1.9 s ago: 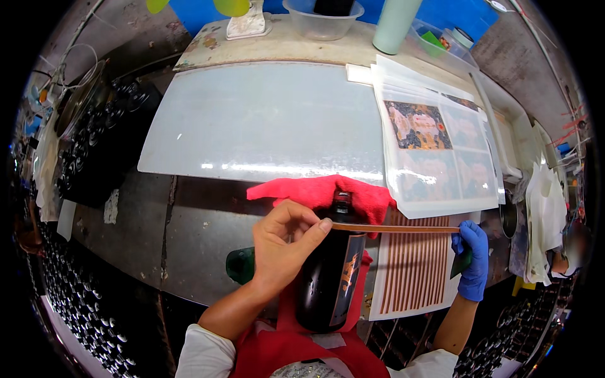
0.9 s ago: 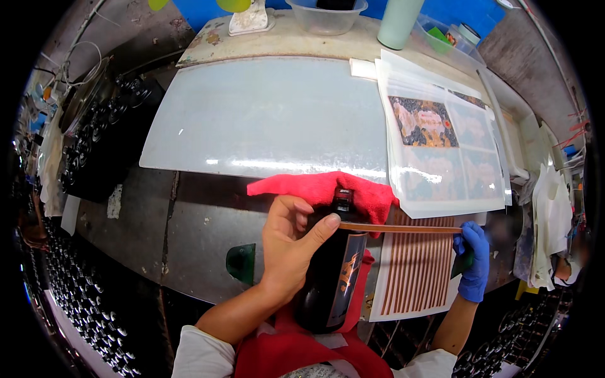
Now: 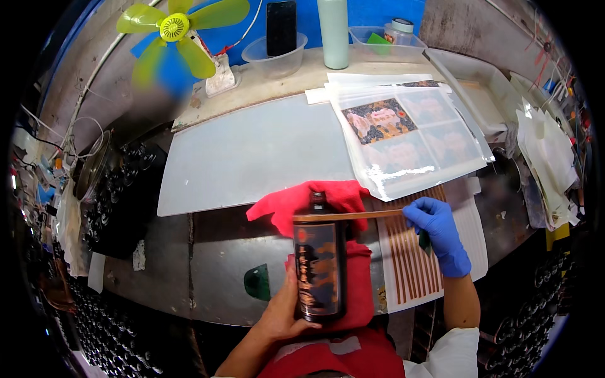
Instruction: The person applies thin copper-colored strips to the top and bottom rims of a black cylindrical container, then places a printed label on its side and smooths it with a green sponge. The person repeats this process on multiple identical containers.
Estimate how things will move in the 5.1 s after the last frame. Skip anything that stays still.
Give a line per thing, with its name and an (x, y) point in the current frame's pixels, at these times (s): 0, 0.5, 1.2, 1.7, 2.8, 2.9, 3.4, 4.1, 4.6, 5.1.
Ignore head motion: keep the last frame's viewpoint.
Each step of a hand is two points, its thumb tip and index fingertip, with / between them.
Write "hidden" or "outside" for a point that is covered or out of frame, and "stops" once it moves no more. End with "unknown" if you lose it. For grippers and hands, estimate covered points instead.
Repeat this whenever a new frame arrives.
thin copper strip: (348, 216) (337, 220) (321, 221) (320, 223) (311, 223) (313, 223) (312, 223) (321, 224) (321, 223) (314, 221)
green sponge scraper: (424, 241) (407, 242) (376, 251) (370, 250) (352, 252) (352, 252) (350, 256) (360, 249) stops
left hand: (329, 327)/(297, 268) (339, 317)/(332, 291) (338, 319)/(331, 292) (318, 293)/(280, 251) (321, 234)/(318, 202) (320, 236)/(320, 208) (323, 235)/(315, 201) (320, 226)/(310, 195) (326, 220)/(311, 191) (295, 211)/(309, 192)
right hand: (408, 209)/(408, 213) (387, 213)/(387, 217) (351, 217)/(353, 221) (349, 217)/(351, 218) (327, 225)/(331, 214) (325, 232)/(329, 217) (329, 224)/(334, 222) (340, 213)/(344, 214) (341, 220)/(343, 217) (328, 235)/(333, 221)

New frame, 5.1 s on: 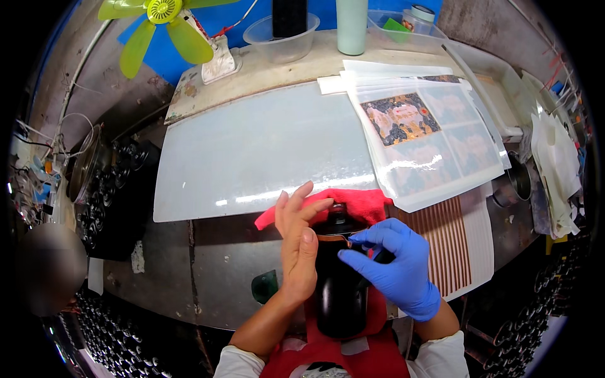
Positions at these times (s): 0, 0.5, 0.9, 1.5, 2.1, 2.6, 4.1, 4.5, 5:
black cylindrical bottle: (341, 278) (341, 276) (341, 278) (341, 276) (340, 276) (338, 278) (335, 272) (338, 270) (332, 269)
thin copper strip: (335, 238) (342, 237) (343, 236) (342, 235) (341, 234) (334, 234) (325, 224) (336, 225) (335, 223)
green sponge scraper: (382, 268) (381, 268) (395, 268) (397, 268) (398, 269) hidden (364, 240) (394, 241) (389, 242)
left hand: (314, 230)/(328, 203) (328, 231)/(329, 203) (337, 231)/(329, 201) (342, 232)/(323, 194) (339, 235)/(325, 196) (346, 238)/(329, 194) (357, 330)/(313, 276) (358, 330)/(359, 304) (348, 331)/(337, 309)
right hand: (349, 252)/(356, 237) (367, 230)/(371, 231) (379, 232)/(381, 234) (384, 234)/(383, 235) (386, 236)/(388, 238) (415, 319)/(413, 313) (371, 232)/(378, 210) (394, 233)/(401, 210) (391, 229)/(395, 212)

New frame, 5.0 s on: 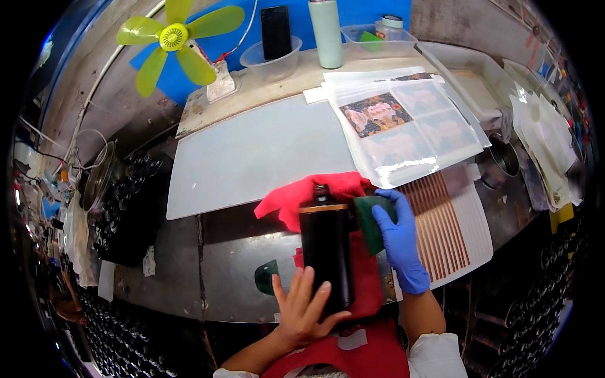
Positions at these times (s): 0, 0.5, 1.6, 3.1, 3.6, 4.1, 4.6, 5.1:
black cylindrical bottle: (326, 253) (327, 254) (343, 256) (332, 249) stops
thin copper strip: hidden hidden hidden (380, 330) (382, 303) (392, 290) (386, 289) (385, 289)
green sponge scraper: (373, 220) (367, 223) (383, 240) (456, 344) (465, 311) (462, 292) (460, 290) (452, 290)
left hand: (346, 312)/(331, 285) (347, 313)/(312, 271) (338, 300)/(313, 228) (327, 346)/(327, 344) (319, 318)/(316, 315) (335, 307)/(328, 310) (332, 306)/(307, 278) (333, 307)/(307, 277)
right hand: (373, 207)/(376, 193) (371, 209)/(374, 196) (400, 229)/(395, 221) (443, 312)/(443, 311) (456, 277)/(456, 281) (453, 261)/(453, 267) (448, 260)/(448, 265) (440, 263)/(441, 266)

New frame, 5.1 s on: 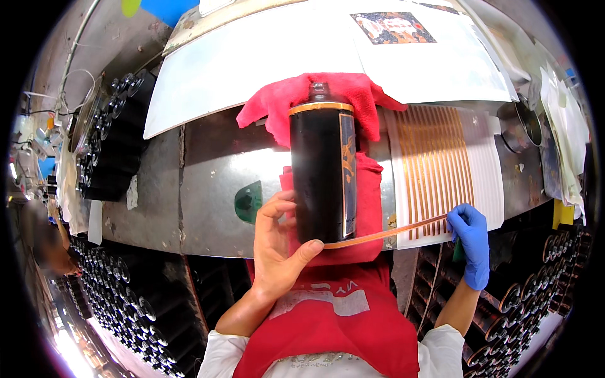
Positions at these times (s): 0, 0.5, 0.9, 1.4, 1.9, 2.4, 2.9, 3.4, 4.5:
thin copper strip: (388, 232) (385, 231) (364, 238) (334, 247) (337, 246) (332, 247) (324, 245) (327, 244) (319, 242)
green sponge scraper: (458, 250) (448, 251) (425, 263) (400, 283) (397, 278) (377, 282) (381, 277) (375, 272) (360, 262)
left hand: (322, 245)/(292, 202) (344, 245)/(331, 182) (343, 252)/(323, 188) (327, 252)/(283, 189) (334, 239)/(312, 189) (344, 243)/(320, 188) (316, 247)/(290, 177) (325, 241)/(292, 170) (339, 243)/(310, 172)
right hand: (450, 215)/(451, 220) (440, 216)/(441, 219) (409, 227)/(412, 228) (375, 250)/(378, 248) (376, 241)/(379, 241) (353, 243)/(355, 241) (358, 235)/(361, 235) (351, 228)/(354, 229) (368, 258)/(379, 231)

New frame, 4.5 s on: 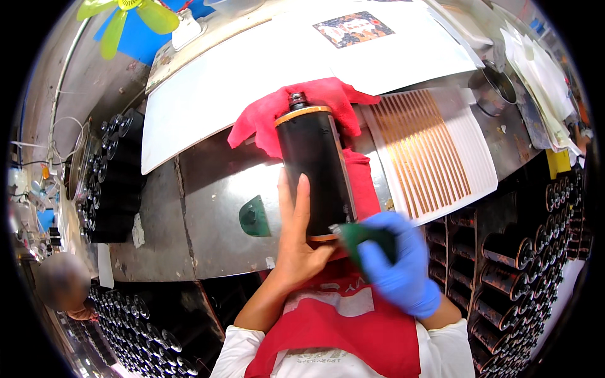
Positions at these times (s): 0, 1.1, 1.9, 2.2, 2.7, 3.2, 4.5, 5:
black cylindrical bottle: (315, 170) (309, 173) (307, 175) (310, 171) (309, 170) (309, 171) (436, 223) (532, 201)
green sponge scraper: (365, 246) (363, 246) (367, 238) (358, 247) (353, 248) (366, 234) (479, 242) (536, 218)
left hand: (342, 236)/(301, 174) (336, 230)/(273, 175) (329, 240)/(282, 187) (336, 231)/(311, 180) (329, 232)/(296, 186) (323, 252)/(312, 230) (333, 241)/(308, 195) (295, 205)/(271, 168)
right hand: (372, 241)/(376, 214) (364, 242)/(367, 222) (371, 229)/(375, 210) (360, 242)/(363, 220) (359, 242)/(363, 220) (368, 225)/(371, 208) (475, 190)/(471, 176) (546, 200)/(546, 206)

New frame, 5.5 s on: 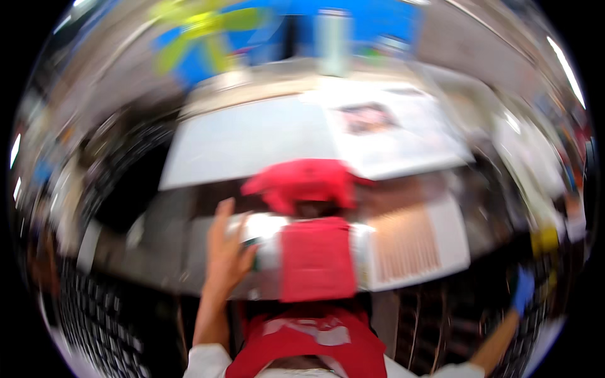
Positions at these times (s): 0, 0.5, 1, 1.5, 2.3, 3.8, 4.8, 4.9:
green sponge scraper: (492, 268) (468, 236) (434, 198) (404, 228) (417, 209) (362, 237) stops
black cylindrical bottle: hidden hidden (126, 209) (209, 253) (315, 232) stops
printed label: (368, 118) (368, 118) (368, 118) (379, 147) (405, 161) (313, 234) stops
left hand: (257, 244)/(249, 215) (120, 170)/(106, 163) (113, 197)/(109, 201) (163, 232)/(160, 235) (319, 254)/(291, 209) (292, 207)/(292, 209) (291, 202)/(292, 203) (291, 205)/(293, 209)

